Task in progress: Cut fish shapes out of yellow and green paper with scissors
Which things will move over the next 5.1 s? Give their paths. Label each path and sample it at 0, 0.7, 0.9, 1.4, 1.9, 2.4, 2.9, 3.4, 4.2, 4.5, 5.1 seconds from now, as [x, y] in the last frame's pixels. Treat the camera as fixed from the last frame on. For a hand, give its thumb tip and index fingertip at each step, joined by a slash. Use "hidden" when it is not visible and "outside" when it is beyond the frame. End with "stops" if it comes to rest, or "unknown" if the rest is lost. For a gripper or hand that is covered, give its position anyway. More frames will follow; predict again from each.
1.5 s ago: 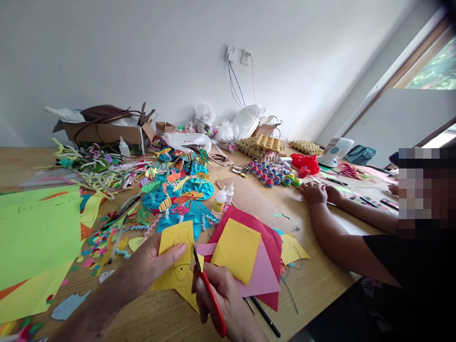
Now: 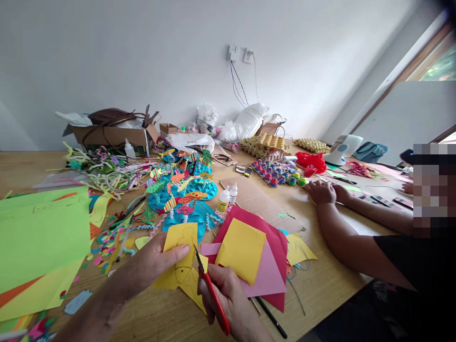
red-handled scissors: [209, 287] [209, 285] [209, 285] [209, 284] [208, 284] [210, 284] [211, 287] [212, 289] [216, 296] stops
yellow paper with fish outline: [181, 258] [180, 256] [180, 258] [183, 259] [183, 261] [185, 261] [187, 269] [190, 270] [195, 273] stops
left hand: [191, 245]/[193, 247] [193, 240]/[194, 245] [195, 242]/[196, 247] [195, 243]/[196, 245] [198, 241]/[199, 246] [199, 243]/[199, 250] [201, 243]/[201, 243] [201, 243]/[199, 242] [206, 245]/[203, 242] [206, 244]/[202, 242] [204, 246]/[205, 251]
right hand: [195, 279]/[206, 301] [194, 279]/[206, 298] [193, 277]/[202, 297] [193, 275]/[200, 295] [194, 273]/[200, 294] [193, 276]/[202, 297] [190, 274]/[189, 296] [192, 275]/[184, 295] [195, 273]/[183, 295] [194, 274]/[186, 300] [192, 274]/[184, 295]

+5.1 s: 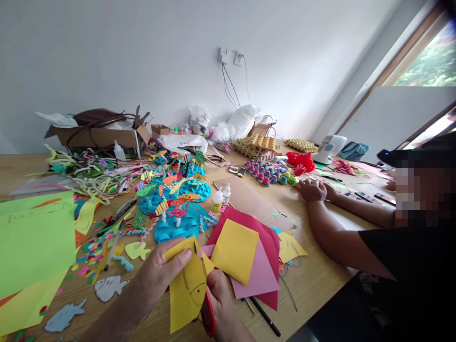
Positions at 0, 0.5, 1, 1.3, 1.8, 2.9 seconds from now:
red-handled scissors: [208, 298] [208, 296] [204, 288] [203, 289] [201, 293] [203, 297]
yellow paper with fish outline: [186, 278] [184, 281] [179, 281] [175, 282] [167, 286] [160, 298]
left hand: [196, 249]/[197, 255] [196, 251]/[195, 262] [196, 249]/[192, 258] [193, 250]/[191, 244] [185, 256]/[186, 264] [186, 267]/[182, 281]
right hand: [184, 279]/[176, 302] [184, 283]/[178, 305] [186, 281]/[185, 305] [185, 281]/[195, 307] [186, 288]/[201, 308] [190, 291]/[210, 306]

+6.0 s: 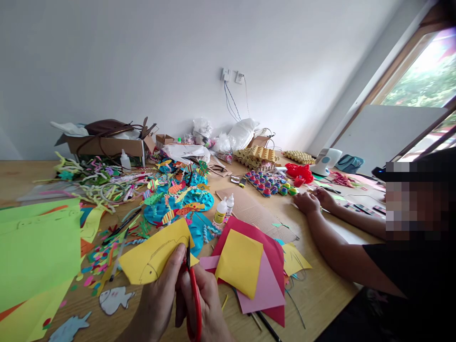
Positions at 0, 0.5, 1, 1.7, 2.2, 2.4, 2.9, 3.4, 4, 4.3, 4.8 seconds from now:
red-handled scissors: [193, 281] [195, 282] [194, 282] [200, 285] [200, 286] [200, 286] stops
yellow paper with fish outline: [157, 252] [159, 249] [160, 246] [167, 243] [167, 244] [168, 245] [168, 245] [169, 244] [172, 240] stops
left hand: [182, 245]/[182, 244] [179, 244]/[178, 239] [182, 244]/[181, 244] [185, 247]/[184, 253] [189, 248]/[187, 255] [189, 248]/[187, 255] [190, 248]/[188, 257] [186, 247]/[183, 253] [188, 247]/[187, 261] [190, 248]/[190, 261] [188, 247]/[187, 257]
right hand: [184, 269]/[165, 289] [187, 270]/[177, 299] [187, 271]/[180, 298] [190, 270]/[191, 299] [192, 274]/[176, 296] [191, 271]/[176, 293] [194, 272]/[190, 295] [196, 273]/[192, 299] [194, 277]/[191, 299] [195, 275]/[192, 297] [196, 274]/[195, 303]

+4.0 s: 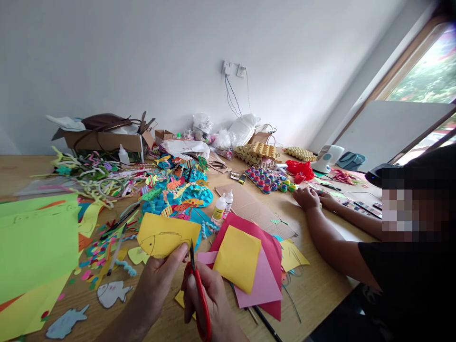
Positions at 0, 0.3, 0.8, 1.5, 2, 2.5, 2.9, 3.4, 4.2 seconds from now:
yellow paper with fish outline: [168, 236] [169, 237] [170, 234] [175, 226] [177, 227] [178, 227] [181, 226] [183, 227] [186, 228]
right hand: [190, 273]/[187, 295] [190, 271]/[188, 292] [191, 270]/[191, 298] [185, 274]/[193, 303] [190, 274]/[190, 299] [190, 273]/[192, 299] [186, 282]/[197, 304] [185, 282]/[192, 308] [187, 282]/[197, 307]

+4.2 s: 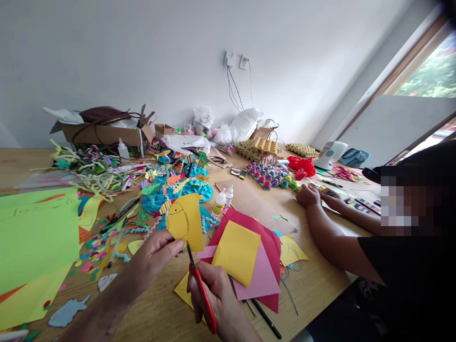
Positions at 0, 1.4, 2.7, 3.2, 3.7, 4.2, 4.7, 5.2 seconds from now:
yellow paper with fish outline: [185, 222] [186, 223] [188, 228] [186, 229] [183, 231] [185, 236] stops
left hand: [186, 239]/[184, 254] [190, 243]/[190, 256] [185, 235]/[198, 232] [186, 232]/[199, 227] [185, 233]/[188, 236] [193, 241]/[190, 242] [194, 242]/[192, 240] [194, 241]/[190, 234]
right hand: [186, 275]/[196, 299] [188, 275]/[196, 299] [183, 281]/[200, 295] [183, 282]/[197, 298] [181, 282]/[196, 299] [193, 269]/[180, 295] [196, 266]/[182, 290] [195, 264]/[183, 289]

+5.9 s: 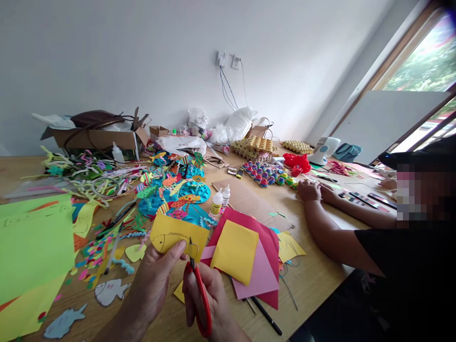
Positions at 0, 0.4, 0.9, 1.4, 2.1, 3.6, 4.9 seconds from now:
red-handled scissors: [197, 281] [196, 283] [200, 284] [202, 288] stops
left hand: [189, 242]/[184, 244] [188, 239]/[185, 232] [188, 240]/[191, 232] [186, 245]/[193, 235] [185, 248]/[192, 238] [187, 246]/[181, 259] [190, 249]/[184, 263]
right hand: [190, 269]/[186, 294] [189, 271]/[185, 294] [190, 272]/[190, 296] [186, 280]/[197, 304] [186, 282]/[200, 303] [194, 275]/[191, 302] [190, 277]/[196, 306]

